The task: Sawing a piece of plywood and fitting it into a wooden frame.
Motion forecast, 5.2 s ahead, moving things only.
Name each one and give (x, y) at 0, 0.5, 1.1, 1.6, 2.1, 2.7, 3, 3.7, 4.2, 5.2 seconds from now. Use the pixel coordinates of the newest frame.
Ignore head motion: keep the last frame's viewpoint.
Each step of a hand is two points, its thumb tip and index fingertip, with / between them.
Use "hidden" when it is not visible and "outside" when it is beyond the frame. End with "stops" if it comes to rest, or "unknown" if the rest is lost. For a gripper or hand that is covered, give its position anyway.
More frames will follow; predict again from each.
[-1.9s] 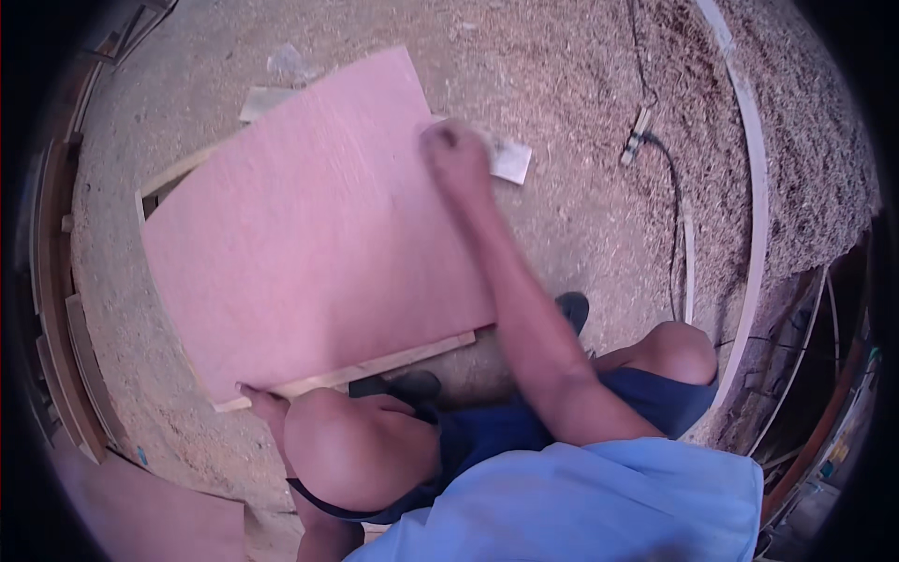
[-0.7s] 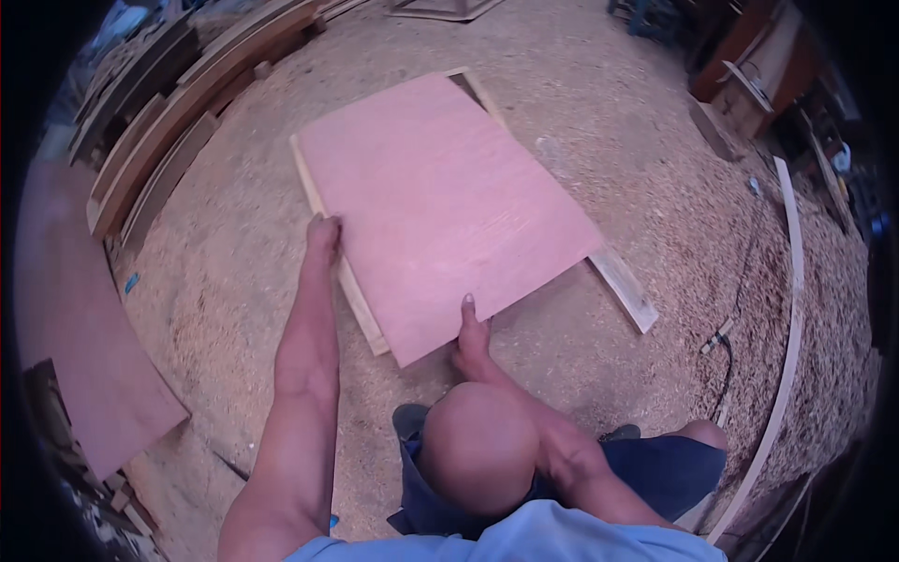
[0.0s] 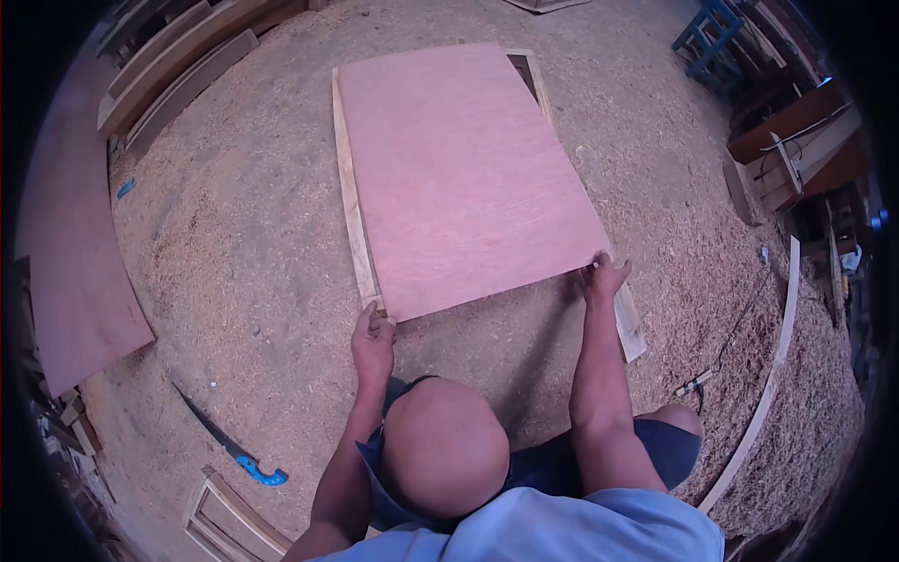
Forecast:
pink plywood panel: (452, 166) (485, 135) (478, 133) (497, 100) (490, 140) (475, 137) (479, 140) (481, 148) (479, 146) (491, 156)
left hand: (391, 319)/(375, 302) (385, 260)/(382, 247) (363, 249)/(362, 240) (334, 186)/(335, 181) (379, 262)/(371, 249) (387, 278)/(380, 273) (387, 282)/(381, 280) (384, 285)/(377, 274) (390, 290)/(384, 275) (382, 289)/(377, 276)
right hand: (604, 254)/(624, 257) (604, 220)/(615, 207) (599, 207)/(598, 198) (627, 160)/(628, 149) (598, 231)/(604, 216) (593, 236)/(605, 223) (597, 238)/(608, 227) (586, 239)/(598, 220) stops

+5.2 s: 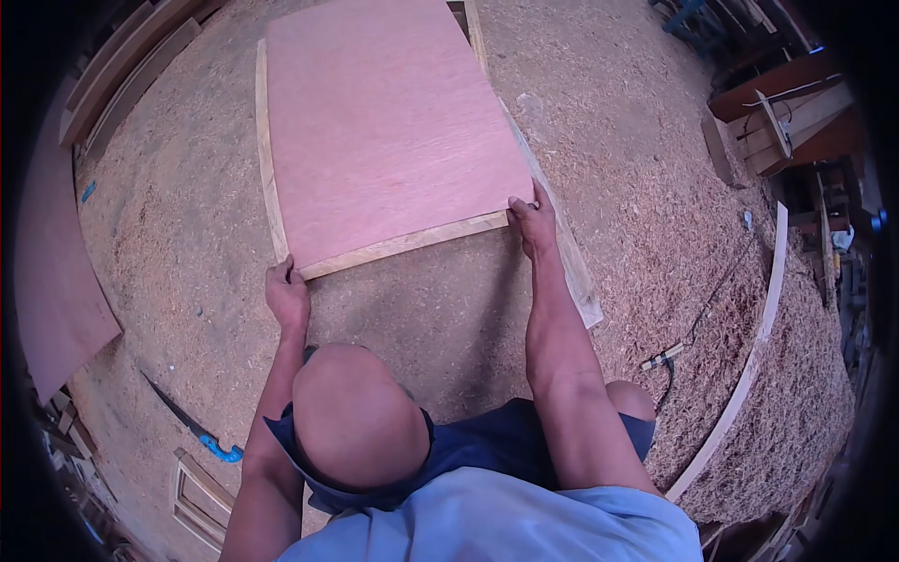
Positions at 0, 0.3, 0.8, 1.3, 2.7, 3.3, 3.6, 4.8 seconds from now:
pink plywood panel: (389, 119) (377, 116) (370, 105) (376, 108) (370, 133) (376, 125) (373, 121) (362, 107)
left hand: (292, 270)/(288, 257) (289, 272)/(286, 261) (311, 262)/(299, 271) (299, 261)/(292, 270) (286, 108)/(273, 94) (296, 67)/(283, 56) (292, 71)/(280, 61) (288, 72)/(277, 63)
right hand: (509, 199)/(528, 179) (507, 199)/(522, 178) (513, 199)/(532, 179) (510, 199)/(525, 181) (516, 168)/(530, 163) (528, 175)/(539, 171) (524, 173)/(531, 176) (397, 32)/(410, 15)

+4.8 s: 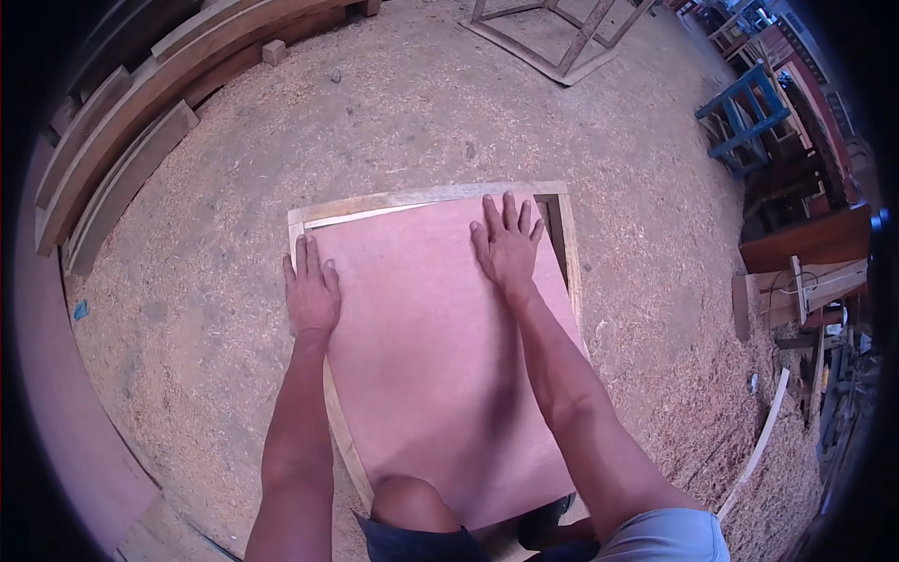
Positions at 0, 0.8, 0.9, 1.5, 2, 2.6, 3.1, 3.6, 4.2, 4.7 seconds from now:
pink plywood panel: (438, 348) (435, 354) (436, 355) (435, 354) (432, 351) (434, 359) (428, 380) (439, 358) (443, 346) (443, 340)
left hand: (328, 264)/(308, 240) (318, 262)/(304, 241) (318, 263)/(305, 242) (315, 265)/(305, 245) (310, 268)/(302, 248) (308, 250)/(296, 250) (304, 256)/(293, 254) (303, 261)/(292, 252) (304, 259)/(275, 266) (302, 258)/(274, 271)

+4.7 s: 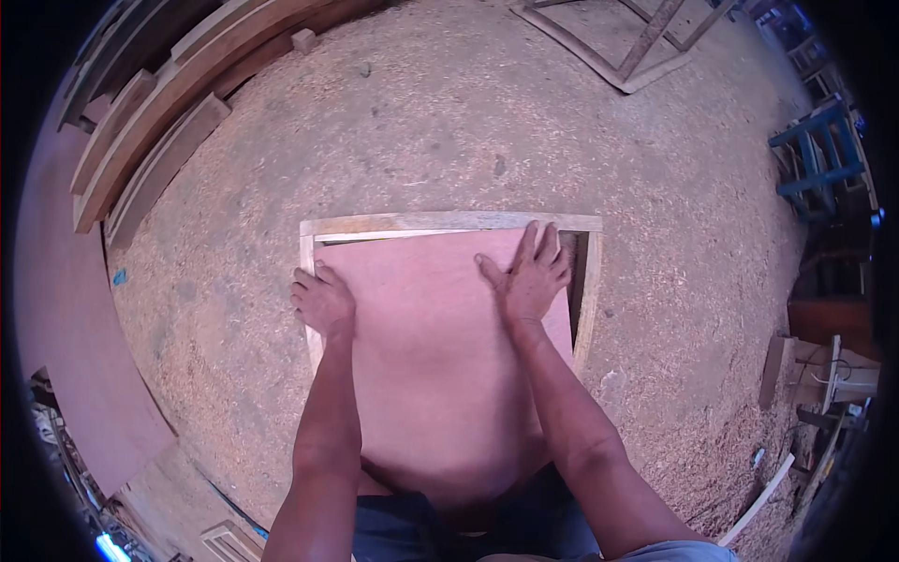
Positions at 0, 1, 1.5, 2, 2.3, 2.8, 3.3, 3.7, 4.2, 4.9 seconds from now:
pink plywood panel: (442, 368) (455, 366) (455, 366) (456, 366) (450, 369) (445, 366) (447, 373) (450, 374) (448, 375) (443, 393)
yellow pencil: hidden hidden hidden (753, 370) (544, 278) (523, 278) (523, 276) (534, 296) (529, 294) (516, 285)
left hand: (321, 266)/(296, 273) (336, 255)/(303, 272) (333, 254)/(298, 271) (342, 250)/(310, 269) (333, 257)/(298, 272) (331, 257)/(298, 274) (331, 257)/(300, 273) (328, 256)/(301, 270) (328, 256)/(295, 268) (361, 319)/(326, 299)
right hand: (481, 259)/(537, 224) (711, 430)/(714, 386) (796, 436)/(783, 441) (716, 378)/(718, 359) (523, 246)/(518, 227) (511, 255)/(509, 237) (513, 264)/(525, 238) (518, 285)/(536, 261) (511, 287)/(533, 260) (504, 281)/(529, 254)

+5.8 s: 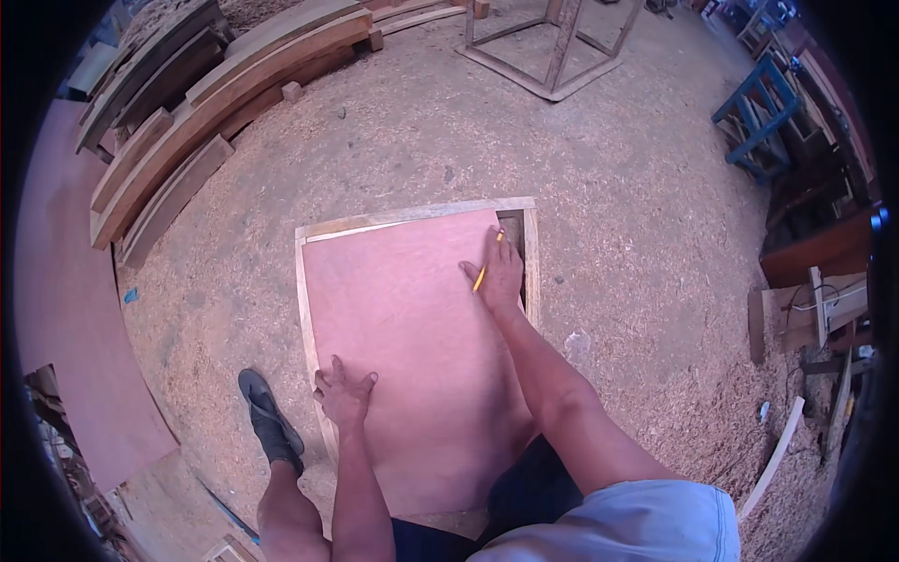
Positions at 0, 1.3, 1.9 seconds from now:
yellow pencil: (487, 263) (513, 270) (512, 263)
left hand: (374, 379)/(333, 357) (340, 363)/(321, 359) (338, 350)/(318, 346)
right hand: (463, 265)/(497, 228) (505, 254)/(514, 247) (503, 247)/(519, 238)

